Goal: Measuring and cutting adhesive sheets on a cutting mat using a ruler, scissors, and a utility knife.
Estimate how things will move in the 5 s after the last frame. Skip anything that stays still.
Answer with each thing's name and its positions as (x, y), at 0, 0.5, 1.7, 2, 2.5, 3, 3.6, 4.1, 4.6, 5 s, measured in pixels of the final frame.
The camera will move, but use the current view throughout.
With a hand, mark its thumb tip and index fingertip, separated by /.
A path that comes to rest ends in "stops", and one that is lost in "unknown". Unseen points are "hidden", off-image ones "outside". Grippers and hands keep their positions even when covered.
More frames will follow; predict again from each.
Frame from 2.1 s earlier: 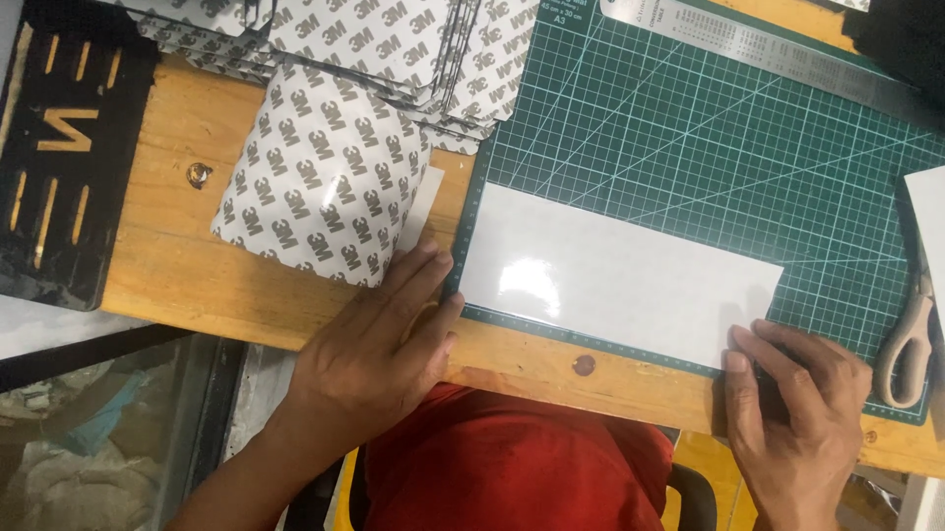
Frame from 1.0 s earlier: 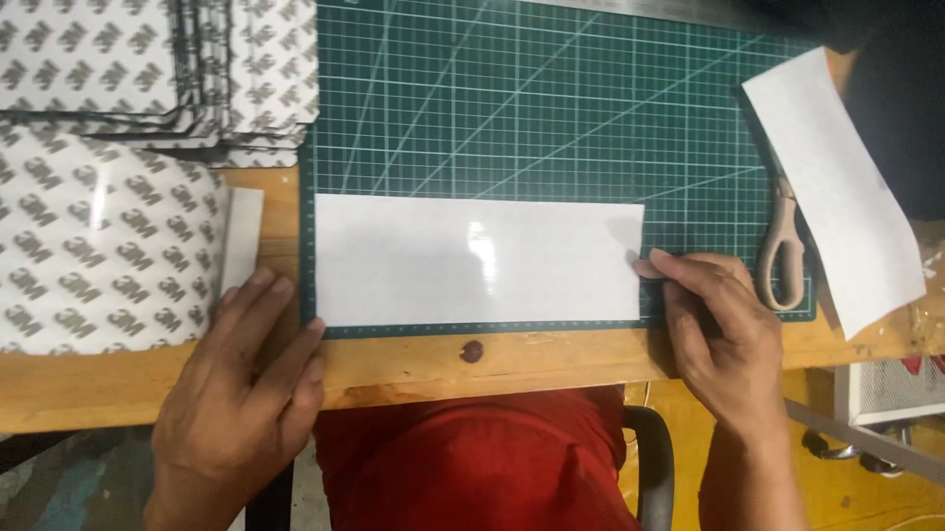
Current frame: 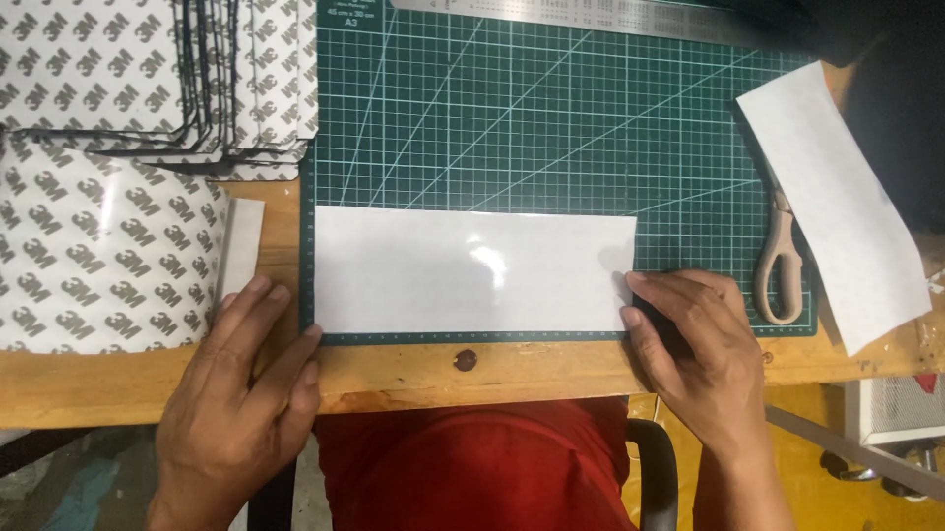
left hand: (314, 366)/(316, 331) (308, 368)/(310, 330) (303, 359)/(290, 339) (300, 358)/(287, 336) (305, 359)/(298, 336) (313, 355)/(303, 337) (316, 357)/(304, 336) (306, 357)/(297, 337) (314, 374)/(291, 317) (430, 351)/(416, 296)
right hand: (627, 318)/(635, 283) (628, 310)/(624, 293) (636, 301)/(635, 291) (637, 302)/(634, 292) (640, 303)/(637, 292) (639, 302)/(637, 292) (638, 304)/(637, 293) (632, 305)/(628, 299) (620, 320)/(622, 294) (623, 321)/(622, 291)

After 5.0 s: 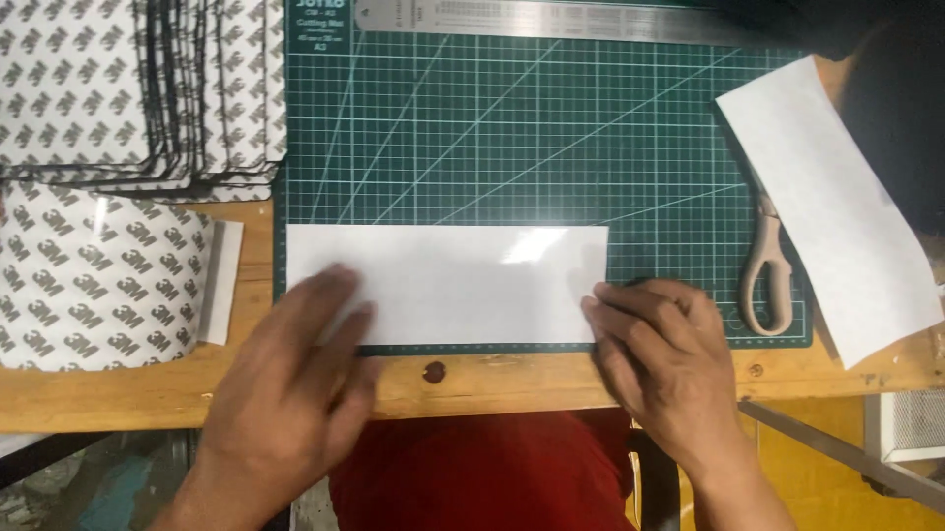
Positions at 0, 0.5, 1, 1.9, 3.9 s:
steel ruler: (591, 21) (591, 21) (591, 21) (591, 21) (567, 108)
left hand: (386, 365)/(368, 312) (583, 308)/(586, 290) (575, 319)/(591, 278) (568, 316)/(587, 278) (570, 315)/(585, 284)
right hand: (593, 333)/(589, 302) (603, 330)/(595, 302) (639, 360)/(619, 336) (712, 290)/(736, 255) (483, 19)/outside

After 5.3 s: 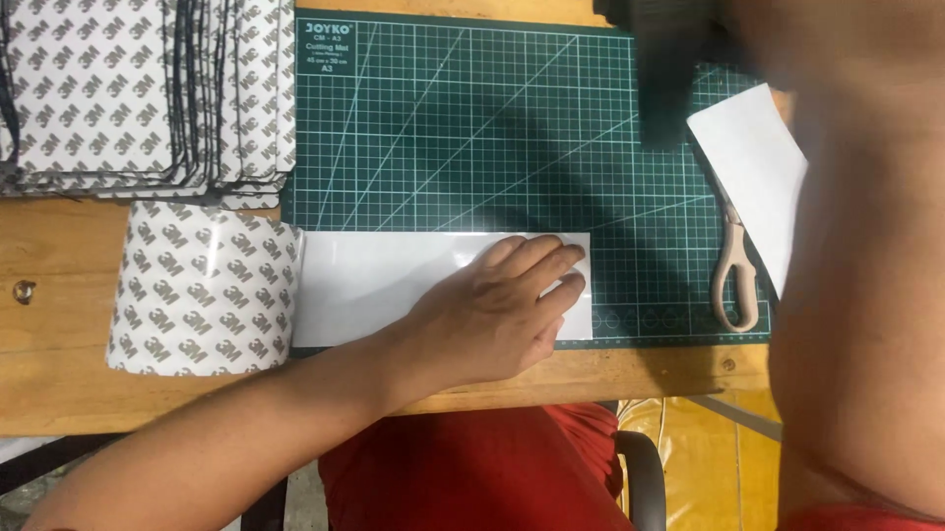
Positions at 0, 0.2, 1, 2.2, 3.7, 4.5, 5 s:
steel ruler: hidden hidden (632, 322) (594, 331) (578, 340) (578, 333) (577, 331)
left hand: (558, 320)/(573, 283) (557, 319)/(573, 285) (560, 318)/(579, 289) (559, 321)/(565, 285) (572, 332)/(573, 274) (573, 331)/(574, 274) (581, 341)/(575, 271)

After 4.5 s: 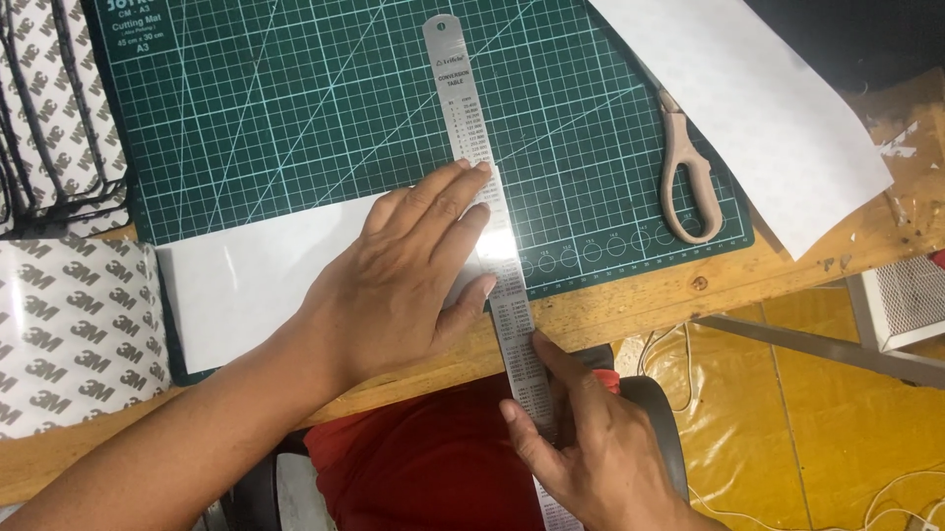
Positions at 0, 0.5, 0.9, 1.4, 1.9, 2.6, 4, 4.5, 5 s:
left hand: (492, 284)/(486, 216) (504, 292)/(487, 212) (505, 294)/(488, 213) (511, 303)/(489, 210) stops
right hand: (511, 415)/(549, 336) (512, 415)/(548, 338) (513, 416)/(549, 337) (513, 415)/(548, 336) (511, 414)/(546, 337) (662, 265)/(698, 228) unknown

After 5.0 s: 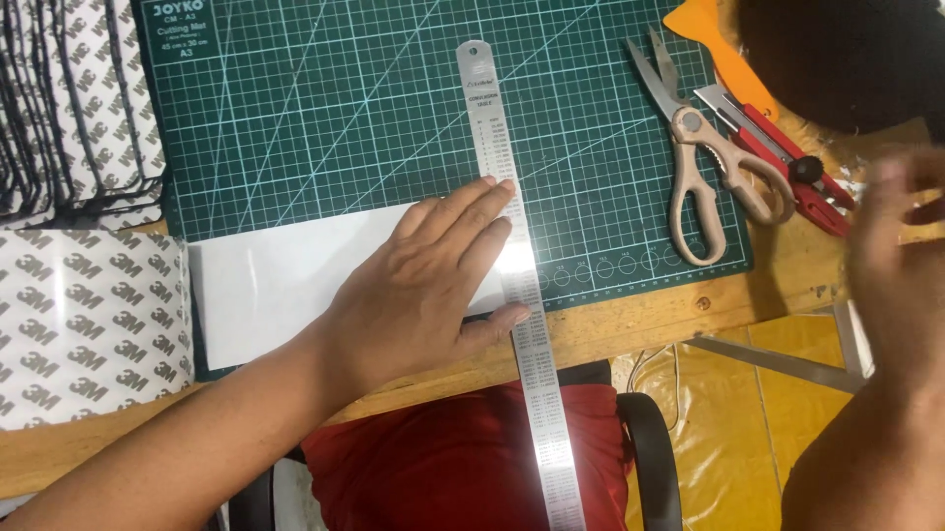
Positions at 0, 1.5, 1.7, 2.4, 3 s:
red utility knife: (783, 159) (893, 173) (836, 221) (562, 264) (551, 262)
right hand: (888, 168)/(887, 168) (896, 237)/(885, 204) (846, 302)/(862, 210) (558, 331)/(585, 256) (550, 331)/(574, 256)

